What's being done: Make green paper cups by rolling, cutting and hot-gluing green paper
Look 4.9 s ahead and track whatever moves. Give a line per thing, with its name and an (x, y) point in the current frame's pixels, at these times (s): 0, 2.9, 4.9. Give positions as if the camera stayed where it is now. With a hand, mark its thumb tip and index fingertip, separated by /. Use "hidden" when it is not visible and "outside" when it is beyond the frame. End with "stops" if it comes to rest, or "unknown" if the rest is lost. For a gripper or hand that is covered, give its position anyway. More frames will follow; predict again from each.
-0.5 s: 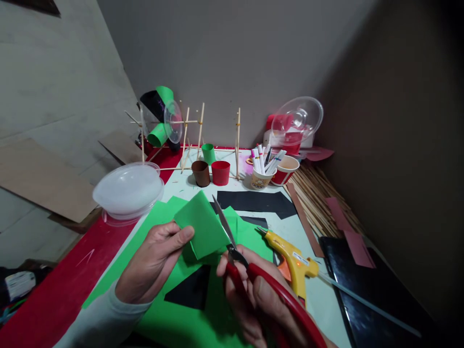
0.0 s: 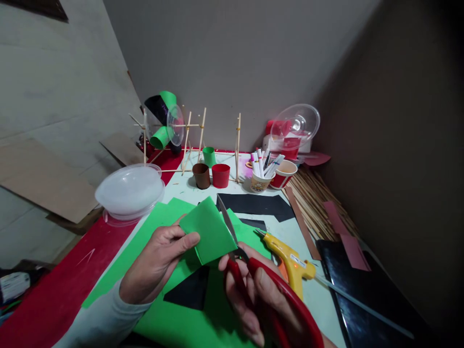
red-handled scissors: (243, 259) (221, 275) (221, 275)
green paper square: (208, 233) (200, 217) (196, 264)
green paper square: (208, 233) (201, 214) (280, 213)
left hand: (210, 239)/(182, 250) (195, 228)/(177, 244) unknown
right hand: (254, 264)/(221, 273) (229, 234)/(230, 223) (197, 276)/(200, 243)

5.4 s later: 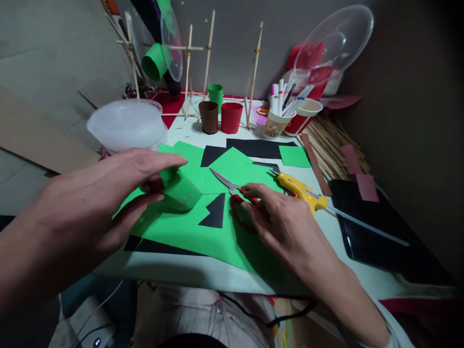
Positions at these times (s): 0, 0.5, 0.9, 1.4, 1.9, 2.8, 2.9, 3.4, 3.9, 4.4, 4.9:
green paper square: (191, 212) (191, 212) (191, 212) (191, 212) (190, 203) (222, 219) (226, 217) (225, 222) (218, 222) hidden hidden
rolled green paper tube: hidden hidden (170, 212) (192, 192) (240, 176) (257, 164) (256, 160) (234, 194) (229, 198) (227, 198) (224, 204)
right hand: (246, 203)/(238, 197) (243, 204)/(234, 200) (202, 211)/(177, 182) (203, 204)/(208, 213) (251, 187)/(261, 196) (266, 171)/(260, 170) (264, 167)/(261, 168) (243, 201)/(260, 212) (237, 211)/(244, 216) (238, 213)/(234, 215) (255, 222)/(232, 193)

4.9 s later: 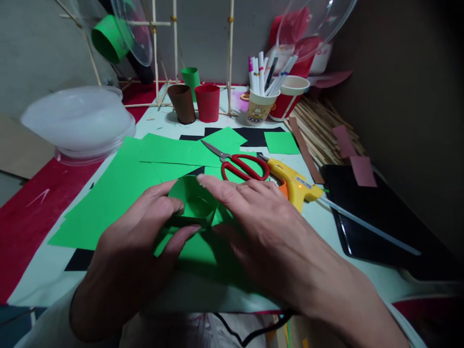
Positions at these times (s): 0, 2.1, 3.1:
rolled green paper tube: (191, 203) (184, 210) (204, 214)
left hand: (190, 218)/(186, 213) (181, 229)/(181, 219) (208, 230)/(205, 218)
right hand: (231, 222)/(198, 189) (230, 289)/(210, 256) (223, 287)/(210, 255)

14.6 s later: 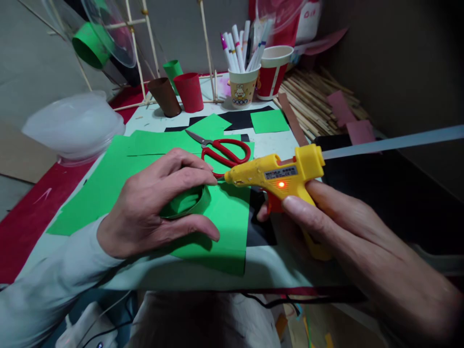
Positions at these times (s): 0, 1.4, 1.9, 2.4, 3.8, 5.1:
rolled green paper tube: (185, 199) (172, 207) (177, 201) (184, 194) (145, 203) (172, 197)
yellow hot glue gun: (286, 179) (289, 179) (291, 176) (288, 177) (257, 171) (257, 171)
left hand: (222, 240)/(219, 186) (155, 212)/(194, 147) (178, 226)/(207, 176) (173, 199)/(199, 175) (124, 216)/(140, 225) (149, 228)/(146, 177)
right hand: (279, 192)/(272, 214) (277, 194)/(274, 211) (280, 194)/(272, 209) (281, 195)/(277, 219) (207, 223)/(206, 149) (186, 221)/(193, 223)

